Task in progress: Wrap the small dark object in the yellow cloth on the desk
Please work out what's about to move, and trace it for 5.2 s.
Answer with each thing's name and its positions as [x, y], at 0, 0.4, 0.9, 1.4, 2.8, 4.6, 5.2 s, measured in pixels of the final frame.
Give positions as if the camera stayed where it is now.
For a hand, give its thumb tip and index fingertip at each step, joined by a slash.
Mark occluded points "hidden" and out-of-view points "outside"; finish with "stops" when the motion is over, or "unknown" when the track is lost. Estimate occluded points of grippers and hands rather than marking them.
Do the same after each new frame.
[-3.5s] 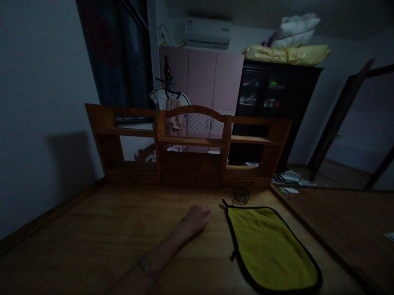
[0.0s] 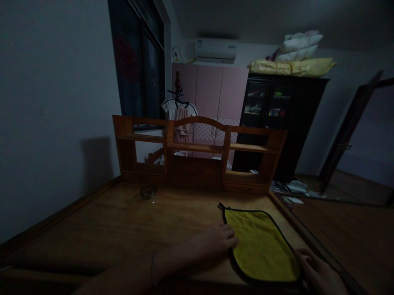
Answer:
yellow cloth with black trim and grey back: [259, 243] [233, 234] [125, 231] [115, 236] [115, 236] [117, 230] [224, 206]
small dark glass ashtray: [148, 192] [148, 192] [148, 192] [148, 192] [150, 191] [200, 213] hidden
left hand: [230, 246]/[237, 243] [213, 226]/[220, 223] [105, 220]/[115, 218] unknown
right hand: [301, 263]/[296, 259] [259, 244]/[256, 242] [150, 240]/[145, 236] [203, 220]/[204, 209] unknown

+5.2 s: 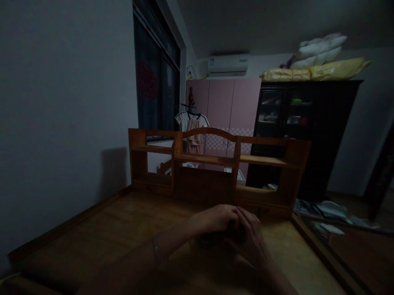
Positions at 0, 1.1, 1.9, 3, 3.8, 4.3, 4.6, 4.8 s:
yellow cloth with black trim and grey back: [229, 234] [253, 232] [248, 232] [234, 230] stops
left hand: [228, 221]/[238, 229] [212, 251]/[212, 226] [212, 242]/[212, 213] [210, 237]/[211, 215] stops
right hand: [235, 232]/[242, 211] [233, 224]/[228, 218] [228, 232]/[222, 223] [216, 242]/[207, 227] stops

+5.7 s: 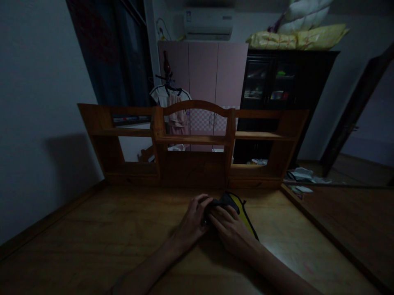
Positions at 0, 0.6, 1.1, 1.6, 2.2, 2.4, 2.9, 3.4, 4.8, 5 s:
left hand: [209, 220]/[213, 199] [210, 223]/[215, 203] [211, 224]/[213, 198] [212, 224]/[213, 197] [210, 230]/[217, 201] [209, 230]/[217, 202] [208, 228]/[215, 200] [211, 227]/[213, 197] stops
right hand: [217, 227]/[206, 214] [218, 228]/[207, 214] [218, 228]/[208, 217] [217, 229]/[207, 217] [216, 231]/[207, 219] [215, 231]/[207, 219] [219, 236]/[205, 225] [223, 239]/[207, 226] [221, 237]/[205, 226] [223, 240]/[206, 226]

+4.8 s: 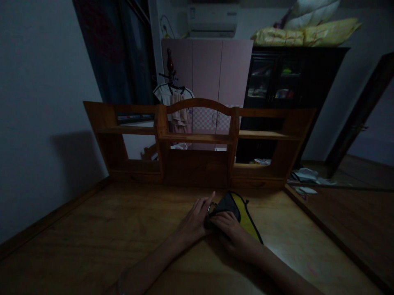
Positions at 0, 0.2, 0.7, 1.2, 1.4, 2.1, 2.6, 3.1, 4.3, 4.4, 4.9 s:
left hand: [213, 225]/[215, 194] [214, 225]/[214, 194] [216, 226]/[213, 193] [216, 228]/[214, 193] [217, 230]/[214, 193] [213, 230]/[220, 202] [215, 231]/[219, 201] [215, 233]/[217, 204] [212, 228]/[215, 202] [213, 228]/[215, 202] [210, 220]/[213, 197]
right hand: [224, 237]/[208, 225] [226, 240]/[208, 225] [228, 244]/[212, 218] [216, 239]/[209, 224] [213, 240]/[209, 221] [226, 246]/[212, 223] [226, 242]/[221, 229] [225, 242]/[213, 228] [223, 228]/[209, 214] stops

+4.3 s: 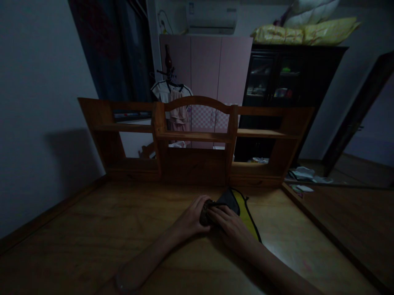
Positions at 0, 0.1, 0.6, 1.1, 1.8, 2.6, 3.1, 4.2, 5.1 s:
left hand: [210, 226]/[213, 200] [210, 226]/[212, 201] [208, 218]/[211, 196] [210, 218]/[210, 195] [214, 224]/[211, 199] [212, 223]/[210, 198] stops
right hand: [221, 226]/[207, 212] [221, 227]/[206, 213] [219, 225]/[207, 215] [222, 223]/[209, 215] [222, 224]/[209, 215] [219, 226]/[206, 213] [223, 233]/[203, 216] stops

